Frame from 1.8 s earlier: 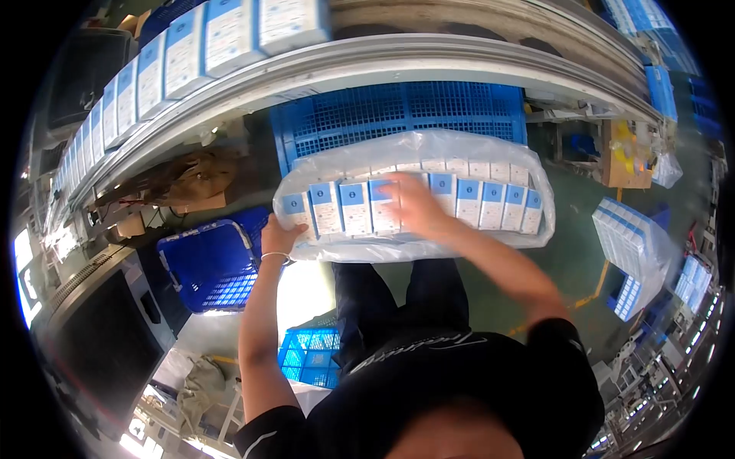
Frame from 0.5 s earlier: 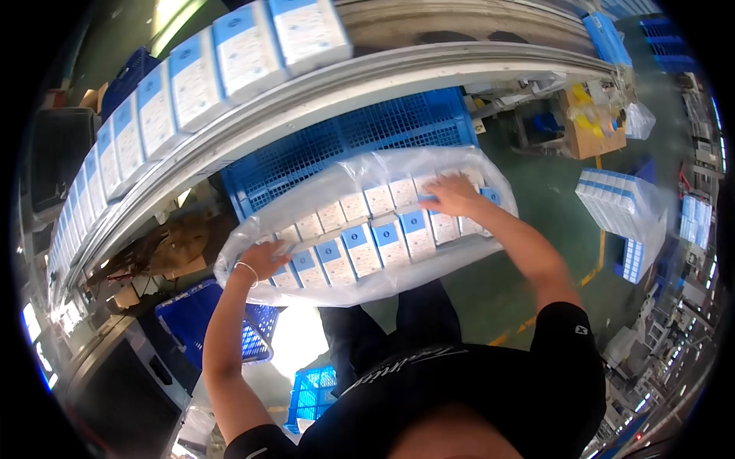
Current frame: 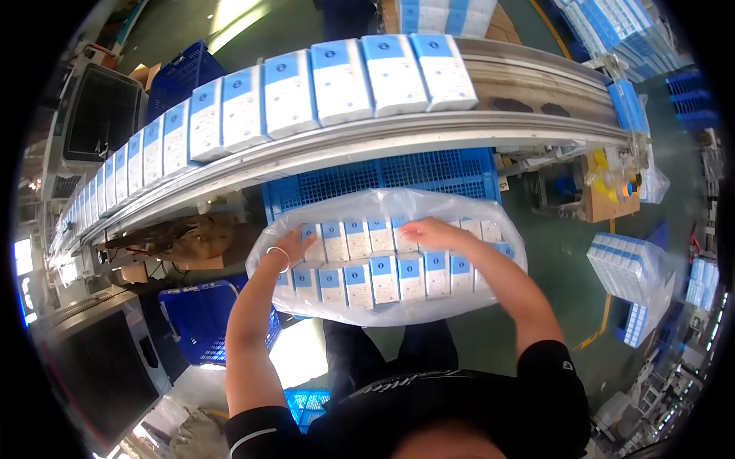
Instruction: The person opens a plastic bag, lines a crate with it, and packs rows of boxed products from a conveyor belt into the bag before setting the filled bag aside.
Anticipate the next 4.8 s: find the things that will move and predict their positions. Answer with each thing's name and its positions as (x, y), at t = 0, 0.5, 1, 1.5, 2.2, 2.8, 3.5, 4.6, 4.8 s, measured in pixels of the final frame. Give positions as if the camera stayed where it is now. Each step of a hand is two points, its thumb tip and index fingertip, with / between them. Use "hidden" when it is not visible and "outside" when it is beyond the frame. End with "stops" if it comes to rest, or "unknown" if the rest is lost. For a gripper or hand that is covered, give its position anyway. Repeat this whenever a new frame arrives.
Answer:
row of blue-and-white boxes: (266, 101) (266, 101) (289, 90) (357, 77) (427, 51) (385, 236) (398, 241) (378, 238) (368, 245)
left hand: (314, 237)/(299, 225) (303, 257)/(298, 245) (164, 152)/(144, 143) (229, 125)/(192, 98) (284, 87)/(236, 61) (305, 257)/(280, 235) (275, 224)/(268, 221) (464, 251)/(468, 225) (274, 222)/(259, 218)
right hand: (408, 233)/(406, 226) (359, 235)/(368, 208) (489, 75)/(503, 59) (496, 83)/(523, 61) (572, 91)/(575, 73) (473, 235)/(491, 213) (496, 197)/(500, 216) (522, 262)/(532, 249) (533, 245)/(543, 226)

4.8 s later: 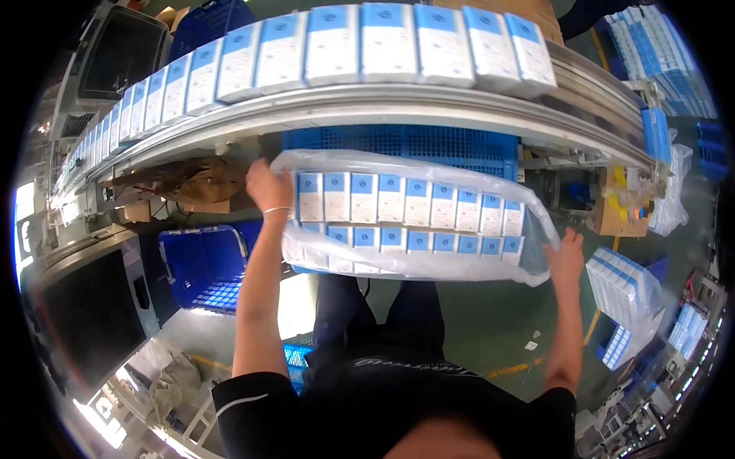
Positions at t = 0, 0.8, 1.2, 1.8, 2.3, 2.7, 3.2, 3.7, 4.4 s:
large clear plastic bag: (413, 217) (361, 231) (375, 233) (375, 233) (375, 233) (375, 233) (359, 242) (353, 243) (314, 241)
row of blue-and-white boxes: (333, 46) (333, 46) (354, 44) (433, 43) (495, 66) (361, 267) (369, 258) (356, 256) (353, 251)
left hand: (298, 170)/(282, 164) (232, 255)/(218, 241) (210, 79)/(183, 67) (290, 56)/(248, 33) (295, 84)/(219, 42) (275, 263)/(251, 240) (248, 258)/(232, 243) (267, 228)/(266, 214) (179, 210)/(181, 196)
right hand: (546, 238)/(559, 223) (426, 217)/(438, 188) (547, 61)/(582, 59) (564, 87)/(584, 71) (652, 180)/(677, 167) (460, 285)/(482, 265) (491, 271)/(509, 253) (393, 245)/(397, 225) (302, 167)/(300, 152)

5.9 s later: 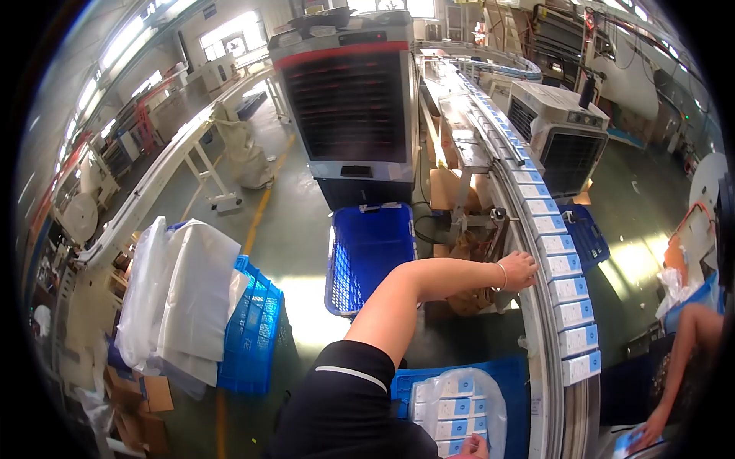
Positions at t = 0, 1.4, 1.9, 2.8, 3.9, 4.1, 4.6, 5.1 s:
large clear plastic bag: (457, 415) (457, 415) (457, 415) (457, 415) (457, 415) (457, 415) outside outside
row of blue-and-white boxes: (558, 255) (584, 337) (589, 423) (585, 446) outside outside outside (468, 455)
left hand: (533, 281)/(531, 268) (563, 254)/(554, 226) (576, 350)/(589, 318) (579, 383)/(597, 355) (480, 418)/(502, 402) (492, 405)/(500, 386) (499, 386)/(490, 380) (495, 373)/(499, 360)
right hand: (474, 440)/(476, 436) (590, 428)/(592, 438) outside outside outside outside outside outside

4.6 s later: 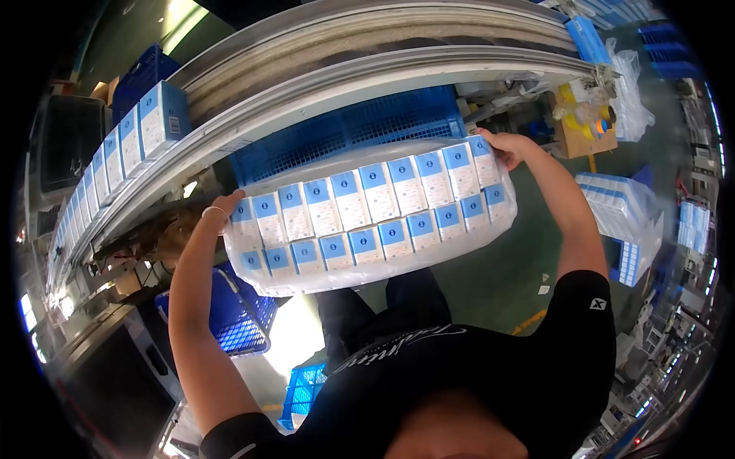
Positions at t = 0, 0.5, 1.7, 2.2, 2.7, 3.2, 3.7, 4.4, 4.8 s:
large clear plastic bag: (371, 218) (365, 210) (349, 227) (327, 221) (289, 239) (265, 268) (276, 253) (346, 221) (346, 221)
row of blue-and-white boxes: (365, 196) (340, 204) stops
left hand: (242, 193)/(240, 205) (214, 226)/(202, 222) (214, 301)/(214, 298) (209, 314)/(203, 306) (182, 264)/(181, 258) (222, 310)/(213, 301) (246, 345)/(233, 340) (287, 316)/(275, 304) (257, 327)/(246, 314)
right hand: (476, 128)/(486, 154) (507, 147)/(511, 134) (497, 198)/(509, 184) (496, 181)/(488, 178) (329, 123)/(340, 95) (245, 274)/(240, 235) (354, 278)/(349, 255) (392, 319)/(390, 298) (260, 257)/(239, 226)

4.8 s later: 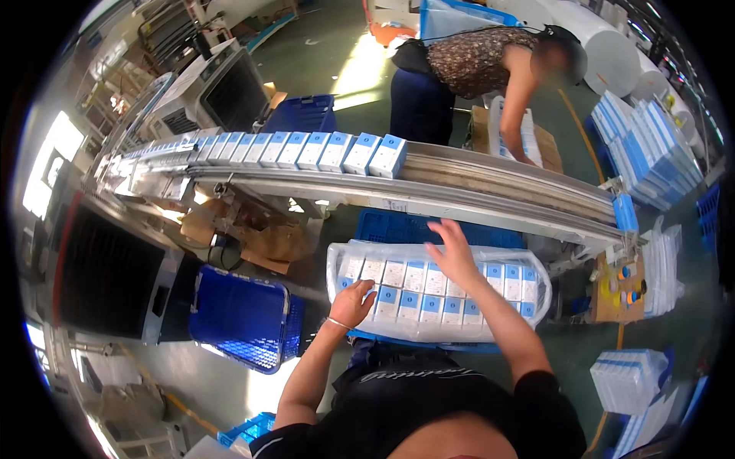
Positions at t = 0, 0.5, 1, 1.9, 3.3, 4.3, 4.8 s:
row of blue-and-white boxes: (287, 149) (300, 141) (288, 141) (364, 146) (471, 161) (507, 158) (444, 313)
left hand: (375, 297)/(372, 286) (351, 296)/(350, 282) (384, 172)/(375, 148) (286, 149)/(263, 141) (383, 158)/(363, 137) (422, 157)/(405, 134) (363, 315)/(347, 288)
right hand: (429, 248)/(432, 226) (373, 182)/(379, 152) (415, 170)/(425, 152) (465, 169)/(473, 157) (531, 187)/(545, 171) (567, 191)/(578, 180) (508, 329)/(525, 309)

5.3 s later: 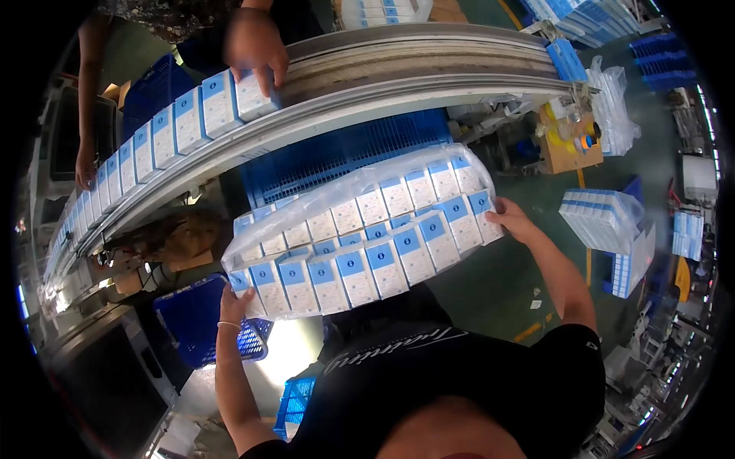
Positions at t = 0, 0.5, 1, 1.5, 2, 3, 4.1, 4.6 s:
large clear plastic bag: (362, 226) (362, 240) (357, 246) (349, 252) (341, 247) (334, 223) stops
row of blue-and-white boxes: (369, 271) (365, 273) (364, 273) (344, 284) (350, 262) (361, 245) (327, 209) (327, 209)
left hand: (253, 286)/(242, 281) (247, 291)/(214, 266) (276, 284)/(266, 266) (213, 281)/(201, 275) (207, 274)/(189, 263) (272, 266)/(259, 254) (305, 373)/(288, 370) (396, 368)/(396, 366)
right hand: (486, 214)/(489, 202) (493, 226)/(500, 200) (456, 230)/(453, 208) (308, 256)/(301, 231) (242, 310)/(240, 283) (444, 218)/(450, 199) (383, 331)/(375, 317) (401, 360)/(392, 356)

